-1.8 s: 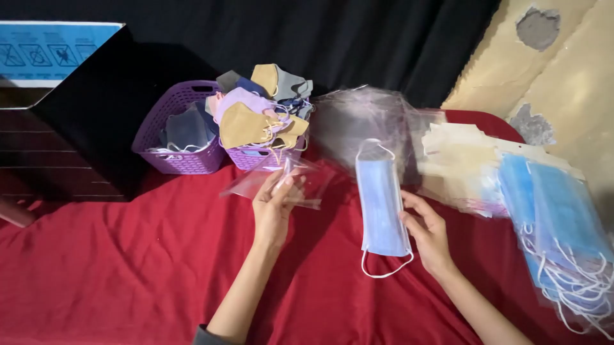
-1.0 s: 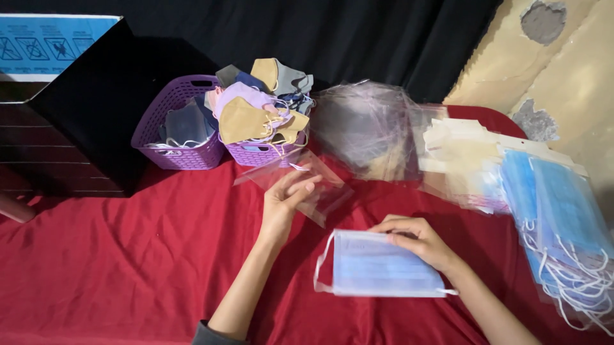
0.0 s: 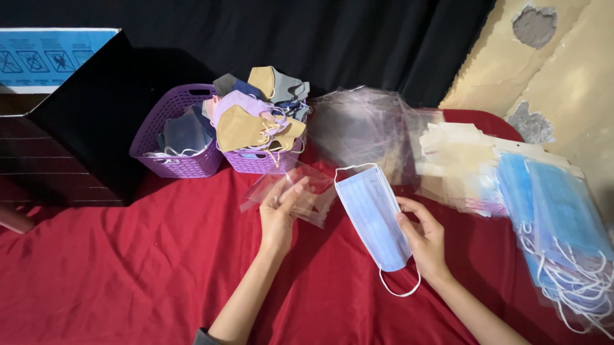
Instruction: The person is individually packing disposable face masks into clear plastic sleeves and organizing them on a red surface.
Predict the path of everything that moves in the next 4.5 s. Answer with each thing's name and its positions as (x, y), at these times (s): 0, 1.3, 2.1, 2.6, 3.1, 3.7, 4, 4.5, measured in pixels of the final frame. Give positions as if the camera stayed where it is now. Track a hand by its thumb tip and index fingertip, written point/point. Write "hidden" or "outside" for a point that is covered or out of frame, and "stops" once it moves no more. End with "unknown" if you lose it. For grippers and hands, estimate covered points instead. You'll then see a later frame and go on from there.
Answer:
light blue disposable face mask: (375, 218) (380, 226) (368, 241) (368, 243) (367, 243) (370, 235) (367, 234) (348, 216)
clear plastic sleeve with white header: (291, 195) (290, 193) (296, 193) (294, 191) (297, 191) (300, 192) (315, 204) (310, 196)
left hand: (301, 187)/(293, 171) (298, 186)/(290, 170) (309, 189)/(301, 174) (312, 191)/(306, 176) (308, 190)/(300, 169) (319, 196)/(316, 173) (341, 214)/(333, 184) (324, 203)/(311, 175)
right hand: (398, 215)/(397, 197) (409, 218)/(406, 203) (380, 223)/(372, 210) (380, 224)/(370, 212) (379, 225)/(371, 213) (386, 217)/(378, 206) (382, 218)/(377, 205) (380, 221)/(378, 216)

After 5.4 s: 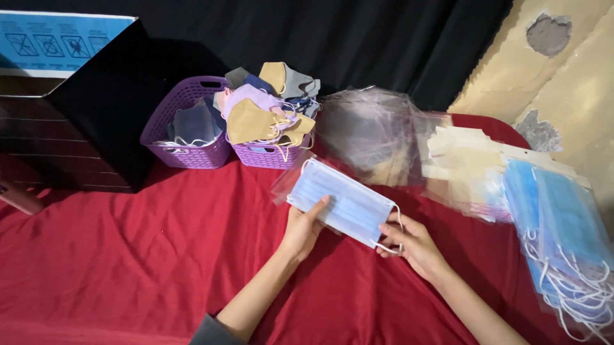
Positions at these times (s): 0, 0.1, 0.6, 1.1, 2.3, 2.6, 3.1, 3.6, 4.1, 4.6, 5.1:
light blue disposable face mask: (341, 203) (340, 203) (341, 207) (345, 206) (345, 214) (420, 166) (549, 197) (556, 200) stops
clear plastic sleeve with white header: (319, 194) (319, 193) (325, 198) (328, 198) (339, 209) (414, 158) (548, 191) (554, 194) stops
light blue disposable face mask: (195, 125) (195, 125) (195, 125) (195, 125) (195, 125) (195, 125) (195, 125) (195, 125) (195, 125) (197, 124) (186, 110)
left hand: (329, 194)/(325, 187) (330, 197)/(327, 190) (333, 199)/(336, 193) (331, 196)/(331, 188) (352, 216)/(341, 201) (349, 211)/(356, 202) (334, 206)/(343, 198) (234, 151)/(237, 142) (189, 133)/(173, 134) (177, 134)/(170, 129) (157, 114)/(160, 116)
right hand: (380, 227)/(380, 222) (378, 233)/(376, 228) (377, 232)/(374, 226) (384, 226)/(382, 226) (388, 221)/(386, 209) (461, 191)/(469, 183) (570, 223)/(607, 234) (438, 204)/(441, 187) (388, 227)/(381, 209) stops

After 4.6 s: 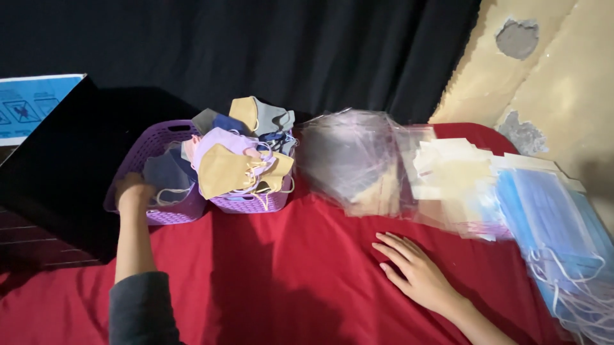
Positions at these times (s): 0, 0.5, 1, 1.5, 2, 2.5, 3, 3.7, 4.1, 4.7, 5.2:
light blue disposable face mask: (167, 175) (152, 165) (228, 193) (329, 257) stops
clear plastic sleeve with white header: hidden hidden hidden (456, 205) (433, 199) (384, 280) (358, 259) (360, 266) (358, 264) (350, 255) (347, 260)
left hand: (147, 189)/(139, 183) (121, 172)/(125, 173) (202, 210)/(201, 205) (296, 251)/(289, 235) (296, 255)/(303, 241) (369, 324)/(371, 286) (342, 283)/(345, 254) (329, 271)/(334, 244) (329, 274)/(335, 244) (343, 276)/(337, 257) (341, 274)/(341, 274)
right hand: (384, 264)/(374, 244) (382, 263)/(372, 243) (381, 265)/(373, 246) (418, 230)/(412, 213) (462, 216)/(462, 208) (370, 277)/(359, 262) (363, 293)/(348, 276) (397, 256)/(383, 234) (374, 268)/(369, 249) (377, 264)/(373, 254) (375, 270)/(370, 261)

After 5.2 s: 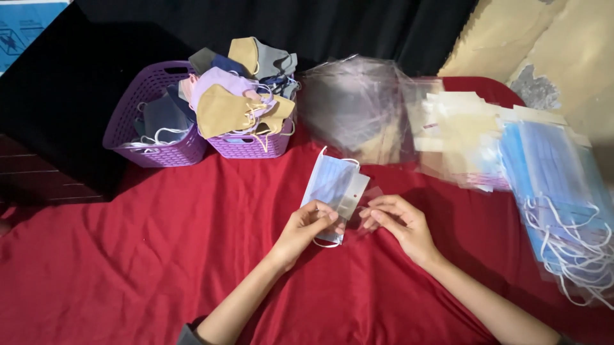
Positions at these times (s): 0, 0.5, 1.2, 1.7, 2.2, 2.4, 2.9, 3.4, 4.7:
light blue disposable face mask: (330, 196) (330, 196) (348, 191) (353, 220) (353, 224) (356, 219) (358, 215) (361, 211) (365, 209)
clear plastic sleeve with white header: (345, 199) (297, 176) (258, 169) (264, 179) (278, 181) (278, 183) (282, 180) (285, 181) (289, 183)
left hand: (339, 214)/(338, 215) (286, 180)/(288, 181) (254, 171)/(255, 170) (269, 176)/(273, 172) (290, 187)/(297, 191) (292, 184)/(297, 184) (296, 189)/(301, 183) (298, 188)/(305, 199) (307, 198)/(314, 190)
right hand: (373, 212)/(368, 204) (369, 214)/(361, 208) (374, 187)/(374, 179) (374, 202)/(368, 196) (371, 203)/(363, 198) (372, 197)/(366, 190) (376, 194)/(370, 186) (379, 191)/(375, 183) (383, 189)/(379, 182)

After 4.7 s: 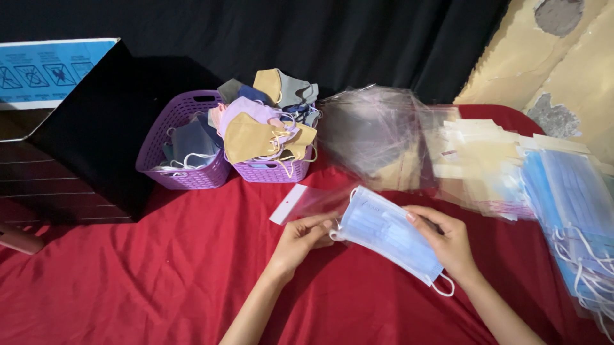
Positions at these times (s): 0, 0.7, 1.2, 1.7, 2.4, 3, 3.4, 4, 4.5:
light blue disposable face mask: (393, 236) (387, 237) (379, 235) (377, 238) (378, 241) (370, 239) (352, 222) (343, 218) (336, 217)
clear plastic sleeve with white header: (317, 208) (319, 203) (321, 201) (322, 202) (337, 215) (340, 217) (333, 213) (325, 212) (323, 212)
left hand: (333, 222)/(339, 215) (340, 234)/(339, 216) (333, 226)/(336, 212) (335, 225)/(334, 207) (346, 234)/(354, 236) (334, 226)/(343, 227) (333, 224)/(340, 224) (321, 218)/(327, 211) (325, 219)/(331, 216)
right hand: (409, 215)/(404, 207) (405, 218)/(401, 210) (400, 222)/(394, 210) (398, 223)/(394, 212) (396, 226)/(388, 219) (395, 227)/(389, 220) (391, 231)/(393, 234) (386, 236)/(381, 231) (387, 233)/(382, 235)

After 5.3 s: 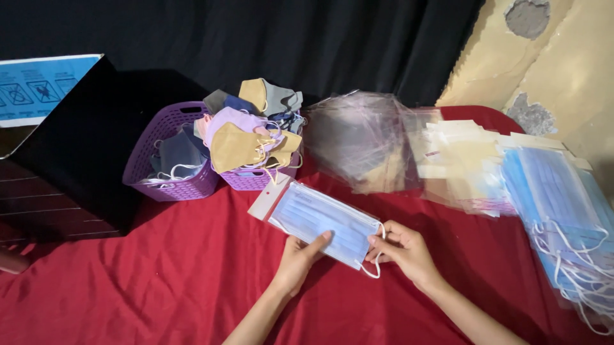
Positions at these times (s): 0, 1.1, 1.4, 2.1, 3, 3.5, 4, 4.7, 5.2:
light blue disposable face mask: (326, 224) hidden hidden (575, 189) stops
clear plastic sleeve with white header: (313, 219) hidden hidden (576, 182) stops
light blue disposable face mask: (179, 154) (179, 154) (179, 154) (182, 152) (164, 113) (328, 238) stops
clear plastic sleeve with white header: hidden hidden hidden hidden (454, 168) (454, 168) (450, 168) (372, 219) (359, 237)
left hand: (328, 234)/(330, 225) (293, 214)/(299, 203) (200, 177)/(208, 168) (164, 172)/(158, 165) (159, 146)/(152, 147) (305, 226)/(296, 206) (320, 219)/(321, 208) (365, 244)/(367, 224) (330, 223)/(339, 220)

